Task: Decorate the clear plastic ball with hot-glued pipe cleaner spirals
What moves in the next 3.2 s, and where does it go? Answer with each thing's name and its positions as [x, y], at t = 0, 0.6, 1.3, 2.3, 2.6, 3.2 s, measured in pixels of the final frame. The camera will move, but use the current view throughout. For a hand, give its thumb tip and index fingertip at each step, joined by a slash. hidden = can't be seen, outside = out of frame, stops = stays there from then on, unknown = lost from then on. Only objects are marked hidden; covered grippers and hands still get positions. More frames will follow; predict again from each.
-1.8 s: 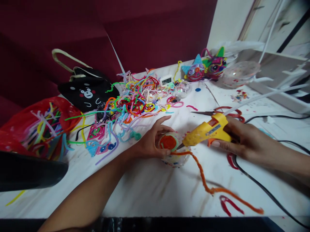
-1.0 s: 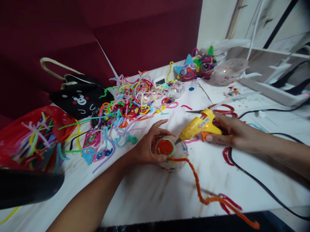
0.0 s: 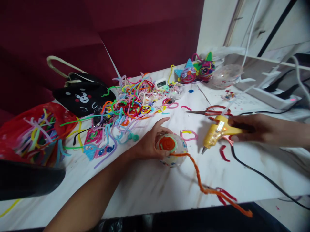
clear plastic ball with orange spiral: [171, 150] [170, 150] [172, 151] [172, 153] [172, 151] [170, 142]
yellow hot glue gun: [218, 131] [228, 146] stops
long orange pipe cleaner: [203, 190] [213, 195] [211, 146] [195, 124] [193, 124] [201, 133]
left hand: [171, 157]/[169, 120] [172, 158]/[169, 120] [171, 157]/[171, 120] [173, 154]/[166, 132] [181, 168]/[165, 144] [168, 156]/[175, 137]
right hand: [229, 136]/[227, 131] [198, 160]/[184, 162] [182, 139]/[179, 141] [177, 146]/[176, 139] [175, 146]/[171, 137] [180, 138]/[179, 138]

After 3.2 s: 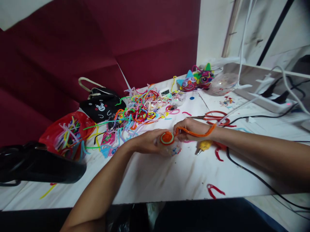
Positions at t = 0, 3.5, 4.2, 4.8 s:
yellow hot glue gun: [208, 145] hidden [195, 128] [196, 127]
long orange pipe cleaner: [196, 135] [201, 175] stops
left hand: [168, 154]/[174, 138] [171, 150]/[160, 122] stops

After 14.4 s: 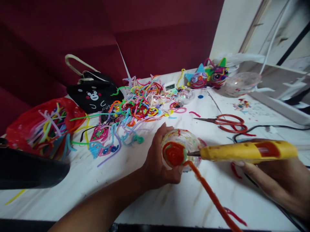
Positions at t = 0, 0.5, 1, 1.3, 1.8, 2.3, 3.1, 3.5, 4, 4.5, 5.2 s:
clear plastic ball with orange spiral: [180, 150] [177, 146] [179, 151] [180, 152] [180, 153] [178, 158] [176, 159] [172, 155] [170, 151] [171, 149] [172, 148]
yellow hot glue gun: hidden [231, 142] [225, 158] stops
long orange pipe cleaner: [212, 195] [230, 193] [230, 205] [231, 183] [216, 153] [205, 136] [197, 128] [198, 132] [195, 130] [193, 130] [185, 123]
left hand: [185, 172]/[164, 127] [177, 160]/[165, 121] [178, 165]/[174, 125] [178, 165]/[176, 126] [179, 165]/[176, 125] [178, 164]/[176, 127] [184, 170]/[173, 149] [170, 170]/[172, 134] [166, 161]/[167, 141] [173, 154]/[169, 144] [170, 154]/[170, 145]

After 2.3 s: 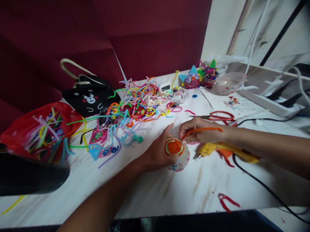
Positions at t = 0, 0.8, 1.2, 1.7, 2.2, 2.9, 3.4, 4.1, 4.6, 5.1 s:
clear plastic ball with orange spiral: [177, 153] [175, 154] [170, 150] [169, 147] [170, 145] [171, 144] [172, 145] [170, 143] [174, 139] [175, 141]
yellow hot glue gun: [218, 149] [218, 149] [218, 149] [218, 149] [218, 149] [218, 149] [218, 149] [221, 138] [225, 118] [222, 132]
long orange pipe cleaner: [200, 130] [193, 124] [193, 127] [190, 126] [189, 126] [181, 121] [200, 142] [195, 138] [203, 145] [210, 148]
left hand: [176, 159]/[174, 125] [182, 163]/[172, 145] [170, 164]/[170, 131] [165, 156]/[166, 138] [172, 150]/[168, 140] [169, 150]/[168, 141] [170, 149]/[168, 141] [169, 147]/[166, 127] [172, 147]/[164, 122] [174, 150]/[164, 121]
right hand: [182, 144]/[183, 142] [179, 146]/[178, 140] [178, 150]/[180, 145] [177, 146]/[179, 145] [176, 144]/[178, 143] [176, 142]/[181, 140] [229, 148]/[228, 147] [236, 147]/[226, 138] [230, 136]/[229, 130] [218, 148]/[223, 142]

